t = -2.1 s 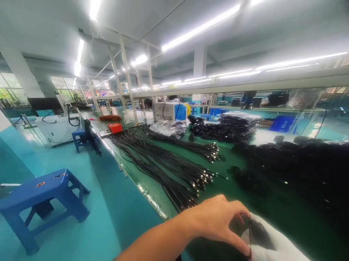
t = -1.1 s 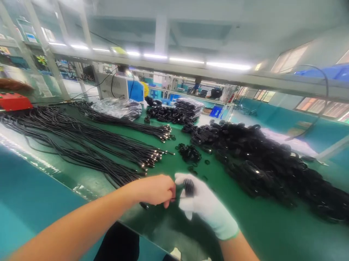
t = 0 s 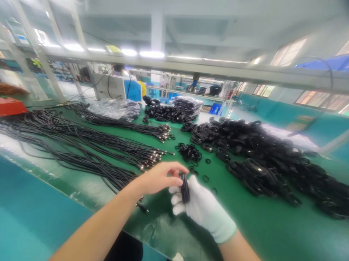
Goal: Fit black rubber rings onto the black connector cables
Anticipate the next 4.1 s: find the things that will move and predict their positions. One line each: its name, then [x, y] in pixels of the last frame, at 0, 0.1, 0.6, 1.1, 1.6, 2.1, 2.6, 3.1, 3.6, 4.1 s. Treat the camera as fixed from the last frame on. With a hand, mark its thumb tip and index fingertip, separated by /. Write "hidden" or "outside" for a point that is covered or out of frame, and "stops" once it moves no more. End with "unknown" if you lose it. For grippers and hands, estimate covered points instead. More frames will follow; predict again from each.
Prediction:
black connector cable: [185, 188] [183, 181] [181, 187] [181, 188] [185, 186] [183, 182] [222, 144] hidden hidden hidden
left hand: [181, 182]/[188, 174] [183, 180]/[188, 173] [183, 191]/[178, 192] [173, 180]/[183, 181] [178, 174]/[186, 171] [175, 173]/[179, 165] [170, 174]/[172, 174] [170, 177]/[172, 179] [138, 182]/[139, 181] [112, 162]/[114, 159]
right hand: [189, 176]/[176, 182] [183, 188]/[176, 180] [180, 200]/[173, 183] [178, 202]/[174, 181] [190, 182]/[177, 179] [183, 188]/[177, 177] [220, 147]/[224, 141] [235, 137]/[238, 134] [168, 187]/[173, 175] [168, 189]/[171, 180]

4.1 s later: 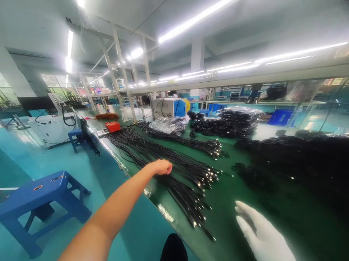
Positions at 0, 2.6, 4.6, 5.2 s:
black connector cable: [170, 171] [321, 251] [298, 242] outside
right hand: [239, 216]/[237, 204] [311, 217]/[297, 219] [304, 222]/[274, 207] [271, 248]/[248, 241]

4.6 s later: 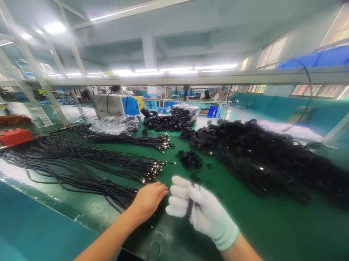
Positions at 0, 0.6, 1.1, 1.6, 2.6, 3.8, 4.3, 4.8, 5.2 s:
black connector cable: [190, 206] [177, 235] [191, 196] [183, 206] [190, 229] [201, 225] [188, 244] [213, 234] [190, 254]
right hand: [193, 190]/[182, 185] [174, 221]/[164, 223] [192, 179]/[184, 171] [179, 190]/[174, 185] outside [242, 186]/[221, 173] [192, 234]/[163, 230] [215, 203]/[197, 189] [194, 235]/[168, 223]

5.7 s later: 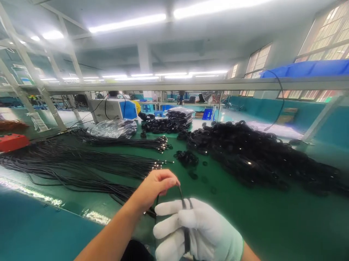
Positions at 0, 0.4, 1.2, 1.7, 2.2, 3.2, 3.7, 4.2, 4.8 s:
black connector cable: [186, 228] [203, 194] [197, 199] [185, 255] [196, 214] [191, 250] [180, 232] [175, 231] [178, 241]
left hand: [180, 182]/[179, 188] [183, 226]/[187, 231] [179, 225]/[183, 231] [179, 220]/[179, 220] [169, 232]/[174, 239] [182, 221]/[180, 222] [171, 217]/[175, 216] [170, 225]/[170, 222] [172, 228]/[185, 222]
right hand: [184, 216]/[171, 215] [201, 175]/[193, 170] [197, 180]/[188, 175] [182, 234]/[172, 239] [195, 195]/[186, 187] [188, 231]/[181, 235] [177, 234]/[166, 243] [169, 250]/outside outside

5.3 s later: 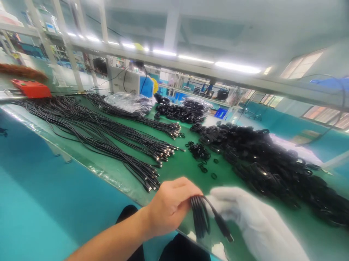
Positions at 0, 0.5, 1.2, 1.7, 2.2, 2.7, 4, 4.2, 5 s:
black connector cable: [201, 215] [201, 197] [200, 201] [230, 181] [247, 177] [223, 181] [204, 186] [211, 180] [216, 183]
black rubber ring: hidden hidden hidden hidden [220, 170] [205, 181] [205, 196] [203, 186] hidden
left hand: [193, 200]/[207, 202] [190, 188]/[204, 189] [194, 189]/[195, 186] [197, 174]/[195, 173] [218, 175]/[217, 176] [210, 176]/[205, 181] [204, 200]/[202, 186] [196, 184]/[198, 191] [208, 175]/[220, 174]
right hand: [224, 203]/[210, 201] [193, 217]/[185, 190] [194, 201]/[188, 205] [228, 174]/[221, 170] [244, 167]/[238, 165] [218, 175]/[210, 170] [200, 194]/[201, 164] [206, 190]/[203, 176] [221, 188]/[202, 182]

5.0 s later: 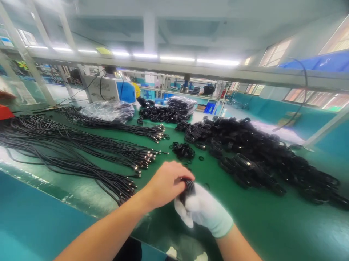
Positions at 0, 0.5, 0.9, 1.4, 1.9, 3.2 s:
black connector cable: [188, 191] [184, 191] [179, 181] [178, 185] [175, 188] [172, 188]
left hand: [180, 182]/[193, 179] [179, 183]/[187, 174] [178, 181]/[176, 184] [176, 184]/[174, 187] [167, 181]/[177, 179] [170, 179]/[176, 177]
right hand: [190, 197]/[174, 191] [189, 172]/[171, 188] [176, 193]/[173, 178] [175, 197]/[170, 183] [173, 199]/[167, 183] [173, 190]/[165, 186]

